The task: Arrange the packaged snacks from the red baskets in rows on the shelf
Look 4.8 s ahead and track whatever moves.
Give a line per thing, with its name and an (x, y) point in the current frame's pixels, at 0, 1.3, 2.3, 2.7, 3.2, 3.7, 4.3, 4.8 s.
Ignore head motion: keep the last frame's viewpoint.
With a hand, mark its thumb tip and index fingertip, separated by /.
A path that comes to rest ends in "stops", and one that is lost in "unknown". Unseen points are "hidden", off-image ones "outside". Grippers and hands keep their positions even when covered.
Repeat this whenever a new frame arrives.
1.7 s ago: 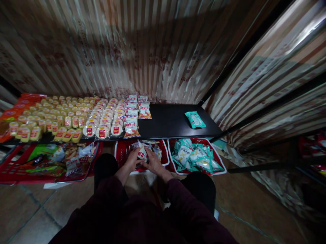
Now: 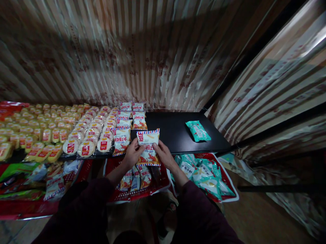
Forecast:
white and orange snack packet with striped edges: (148, 147) (148, 141) (145, 133) (148, 130) (142, 138) (150, 146) (150, 142) (145, 134)
left hand: (148, 145)/(145, 139) (147, 140)/(146, 137) (142, 137)/(141, 134) (146, 139)/(142, 131) (142, 137)/(143, 131) unknown
right hand: (154, 145)/(150, 142) (152, 144)/(152, 137) (151, 144)/(151, 137) (154, 144)/(155, 135) (143, 158)/(142, 145) (162, 137)/(157, 135) (162, 137)/(161, 134) (149, 149)/(151, 137)

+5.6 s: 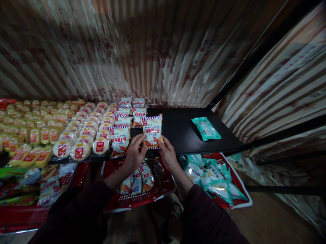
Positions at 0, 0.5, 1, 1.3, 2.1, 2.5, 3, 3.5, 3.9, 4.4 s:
white and orange snack packet with striped edges: (152, 132) (146, 128) (145, 129) (144, 128) (142, 128) stops
left hand: (146, 145)/(147, 136) (142, 145)/(143, 134) (143, 145)/(143, 133) (143, 145)/(143, 133) (144, 147)/(142, 135) (142, 147)/(142, 135) (141, 145)/(143, 135) (142, 174)/(146, 174) (142, 168)/(143, 161) (145, 165)/(146, 166)
right hand: (159, 140)/(158, 135) (152, 136)/(151, 132) (152, 136)/(150, 133) (150, 135)/(148, 132) (148, 138)/(149, 131) (148, 138)/(149, 131) (150, 138)/(149, 131) (148, 173)/(146, 172) (153, 167)/(151, 162) (152, 170)/(148, 166)

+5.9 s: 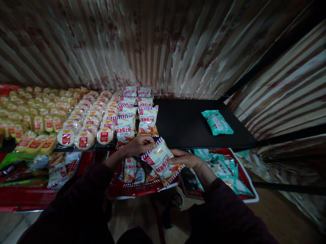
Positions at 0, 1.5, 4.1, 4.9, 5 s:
white and orange snack packet with striped edges: (162, 161) (165, 139) (158, 140) (163, 142) (164, 142)
left hand: (157, 147)/(153, 148) (162, 140)/(163, 131) (154, 147)/(161, 139) (156, 145)/(161, 133) (157, 145)/(161, 132)
right hand: (169, 164)/(159, 157) (172, 136)/(166, 134) (172, 142)/(168, 135) (174, 140)/(170, 135) (175, 140)/(170, 135)

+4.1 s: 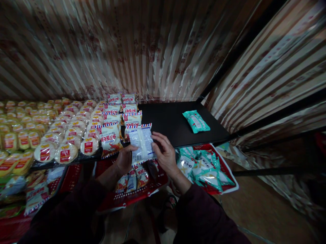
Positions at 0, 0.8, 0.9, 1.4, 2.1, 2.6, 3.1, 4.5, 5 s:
white and orange snack packet with striped edges: (142, 144) (147, 145) (148, 145) (149, 142) (148, 142) (145, 139) (137, 132) (134, 132) (135, 136)
left hand: (138, 151)/(145, 142) (140, 148)/(145, 137) (140, 149)/(145, 136) (144, 150)/(143, 133) (145, 151)/(143, 134) (142, 150)/(141, 135) (133, 142)/(133, 129) (132, 144)/(131, 129) (131, 144)/(136, 132)
right hand: (154, 144)/(150, 137) (157, 142)/(153, 137) (158, 142)/(153, 137) (153, 143)/(152, 135) (151, 147)/(146, 140) (148, 145)/(147, 136) (141, 136)/(143, 128) (137, 134)/(141, 126) (147, 120)/(147, 115)

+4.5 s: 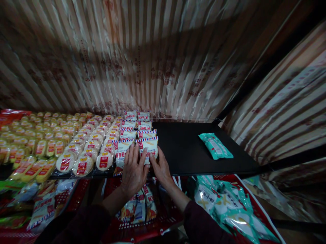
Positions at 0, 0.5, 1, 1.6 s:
white and orange snack packet with striped edges: (148, 151) (150, 156) stops
left hand: (146, 164)/(146, 149) (145, 165)/(151, 152) (152, 164)/(154, 151) (150, 161)/(152, 147)
right hand: (151, 154)/(155, 145) (162, 140)/(161, 134) (158, 128)/(153, 125) (158, 126)/(154, 124)

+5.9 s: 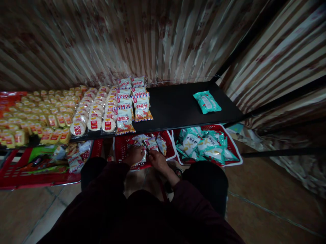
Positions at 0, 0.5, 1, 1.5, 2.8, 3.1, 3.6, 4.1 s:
white and orange snack packet with striped edges: (142, 155) (145, 152) (150, 152) (153, 152) (150, 150) (149, 148) (155, 144) (159, 140)
left hand: (143, 153)/(144, 150) (141, 152)/(141, 148) (146, 148)/(145, 145) (144, 150)/(144, 151) (143, 138)/(142, 140) (142, 135)/(141, 139) (142, 138)/(140, 135) (156, 146)/(152, 137)
right hand: (150, 157)/(147, 152) (150, 150)/(150, 146) (156, 148)/(155, 146) (163, 143)/(162, 142) (157, 153)/(153, 147) (157, 155)/(155, 147) (161, 152)/(160, 145) (160, 151)/(162, 140)

